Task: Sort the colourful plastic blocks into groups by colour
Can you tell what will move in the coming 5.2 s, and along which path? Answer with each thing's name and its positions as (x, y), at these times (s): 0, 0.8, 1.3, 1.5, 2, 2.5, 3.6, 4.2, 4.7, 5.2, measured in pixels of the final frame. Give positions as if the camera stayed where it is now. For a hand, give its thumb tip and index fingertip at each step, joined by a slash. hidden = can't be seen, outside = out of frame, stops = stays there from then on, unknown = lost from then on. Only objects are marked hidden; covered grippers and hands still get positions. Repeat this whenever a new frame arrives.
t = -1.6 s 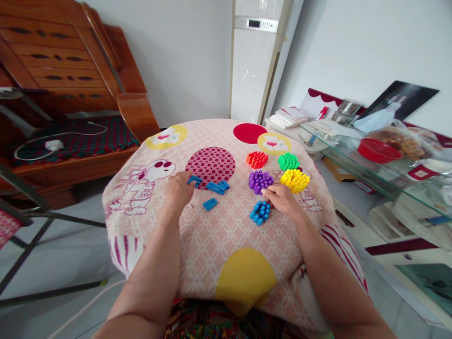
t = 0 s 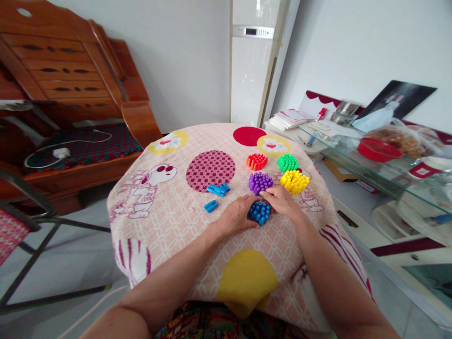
blue plastic blocks, small bunch: (216, 191) (218, 190) (229, 195) (230, 200) (233, 195) (250, 200) (240, 196) (239, 201) (238, 199) (249, 206)
left hand: (257, 225)/(261, 202) (222, 194)/(225, 183) (224, 198)/(224, 197) (223, 202)/(228, 198) (227, 201)/(231, 195) (249, 205)/(252, 198) (239, 200)/(243, 195) (237, 201)/(241, 201) (235, 201)/(238, 201) (244, 209)/(248, 207)
right hand: (260, 193)/(269, 204) (262, 193)/(267, 204) (261, 194)/(270, 204) (261, 193)/(270, 204) (262, 193)/(271, 203) (258, 195)/(258, 200) (263, 198)/(262, 201) (258, 195)/(265, 204) stops

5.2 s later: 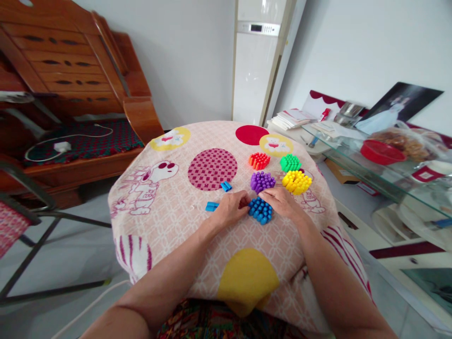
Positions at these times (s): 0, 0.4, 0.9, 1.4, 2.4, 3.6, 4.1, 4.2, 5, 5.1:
blue plastic block: (226, 186) (226, 186) (236, 193) (257, 216) hidden hidden hidden hidden hidden hidden
blue plastic block: (212, 206) (212, 206) (212, 206) (212, 206) (240, 205) hidden hidden hidden hidden hidden
left hand: (245, 209)/(250, 206) (227, 188)/(229, 183) (233, 194)/(239, 189) (254, 219)/(259, 221) (240, 210)/(246, 204) (232, 202)/(235, 203) stops
right hand: (260, 194)/(270, 205) (262, 193)/(272, 203) (261, 193)/(271, 203) (260, 193)/(271, 203) (261, 194)/(272, 203) (277, 182)/(278, 196) (284, 180)/(280, 194) stops

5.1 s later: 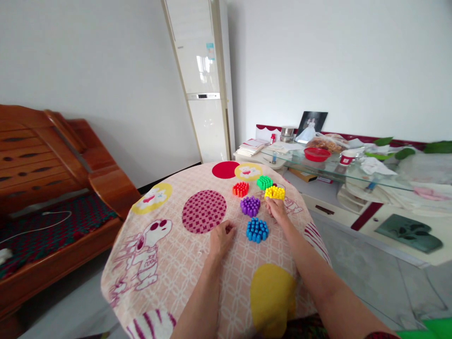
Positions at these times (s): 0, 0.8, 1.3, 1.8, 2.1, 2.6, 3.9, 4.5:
cluster of blue blocks: (257, 231) (263, 231) (242, 215) hidden hidden hidden hidden hidden
cluster of purple blocks: (250, 206) (250, 206) (245, 207) (219, 220) (215, 220) (212, 223) hidden hidden
cluster of yellow blocks: (275, 193) (273, 196) (259, 209) (247, 220) (247, 220) (247, 220) (247, 220) (241, 220)
cluster of red blocks: (241, 189) (241, 189) (241, 189) (232, 191) (235, 190) (221, 189) (211, 213) hidden
cluster of green blocks: (264, 183) (264, 183) (264, 183) (264, 183) (265, 183) (230, 204) (229, 217) (228, 219)
left hand: (233, 229)/(234, 231) (273, 243)/(270, 223) (232, 213)/(228, 202) (199, 203)/(196, 197) (198, 205)/(197, 202) (199, 204)/(198, 201) (199, 196)/(207, 192) unknown
right hand: (266, 197)/(268, 209) (282, 189)/(280, 197) (248, 196)/(249, 194) (236, 186)/(235, 183) (267, 173)/(268, 174) (225, 204)/(220, 203) (251, 198)/(251, 190) (234, 225)/(236, 211)

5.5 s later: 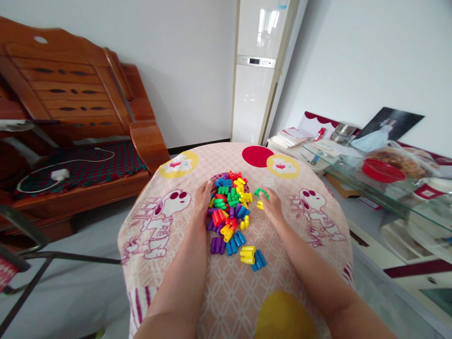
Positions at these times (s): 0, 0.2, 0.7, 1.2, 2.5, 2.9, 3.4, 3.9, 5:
blue plastic block: hidden hidden hidden hidden (214, 182) (254, 182) (263, 214) stops
blue plastic block: hidden hidden hidden hidden hidden hidden hidden (228, 185) (275, 197)
yellow plastic block: (247, 255) (247, 255) (241, 254) (237, 257) stops
blue plastic block: (258, 260) (258, 260) (245, 262) (244, 256) stops
left hand: (212, 180)/(217, 181) (211, 180)/(217, 181) (212, 181)/(217, 182) (214, 181)/(217, 184) (222, 181)/(218, 180) (252, 183)/(251, 179) (242, 186)/(245, 183) (230, 190)/(232, 184) (265, 201)/(269, 188)
right hand: (261, 193)/(259, 189) (245, 192)/(242, 185) (243, 235)/(245, 217) (286, 191)/(280, 191) (278, 205)/(275, 210) (276, 202)/(271, 199) (269, 208)/(265, 208) (269, 208)/(266, 209) (282, 196)/(278, 199)

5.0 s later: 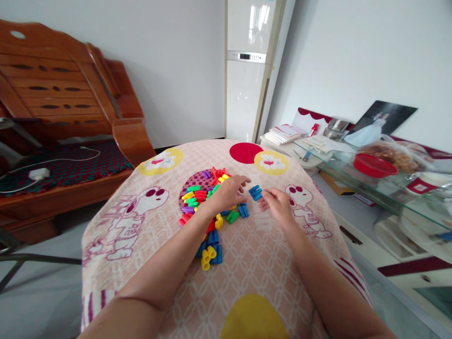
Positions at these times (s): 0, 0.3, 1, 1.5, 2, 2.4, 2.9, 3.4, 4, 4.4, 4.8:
blue plastic block: (243, 211) (243, 211) (243, 211) (243, 211) (243, 211) (243, 211) (243, 211) (243, 211) (243, 211) (243, 210) (249, 203)
blue plastic block: (255, 193) (286, 184) (290, 191) stops
yellow plastic block: (208, 257) (208, 257) (209, 259) (233, 224) stops
blue plastic block: (218, 255) (218, 255) (218, 255) (218, 255) (225, 247) (303, 180) (304, 198) (299, 194) (294, 195) stops
left hand: (245, 197)/(249, 184) (217, 178)/(217, 170) (200, 165)/(200, 159) (198, 164)/(199, 159) (200, 164)/(200, 159) (203, 165)/(202, 160) (202, 165)/(201, 160) (202, 166)/(203, 161) (203, 166)/(203, 161) (205, 167)/(205, 162) (206, 168)/(207, 163)
right hand: (262, 191)/(260, 196) (290, 185)/(287, 187) (206, 270)/(205, 251) (225, 226)/(228, 222) (221, 254)/(217, 242) (297, 186)/(298, 174) (301, 203)/(299, 196) (298, 201)/(296, 198) (293, 191)/(294, 185) (244, 211)/(248, 211) (253, 206)/(250, 204)

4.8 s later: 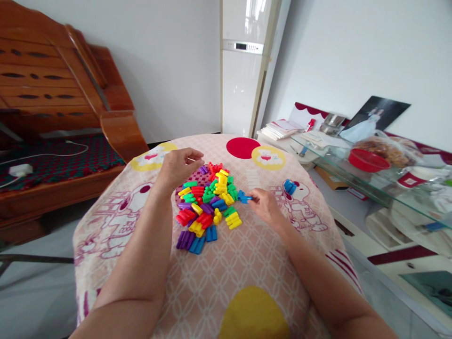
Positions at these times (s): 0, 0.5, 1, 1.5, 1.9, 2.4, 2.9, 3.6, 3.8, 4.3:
blue plastic block: (246, 199) (287, 187) (284, 186) stops
blue plastic block: (241, 195) (241, 195) (241, 195) (241, 195) (240, 198) (238, 201) (261, 188) (288, 189) stops
right hand: (251, 201)/(248, 199) (289, 179)/(287, 181) (285, 178)/(286, 182) (283, 179)/(281, 182) (244, 201)/(238, 195) (241, 202)/(233, 197) (265, 188)/(262, 186) (287, 186)/(287, 188) (275, 183)/(275, 185) (221, 215)/(216, 213)

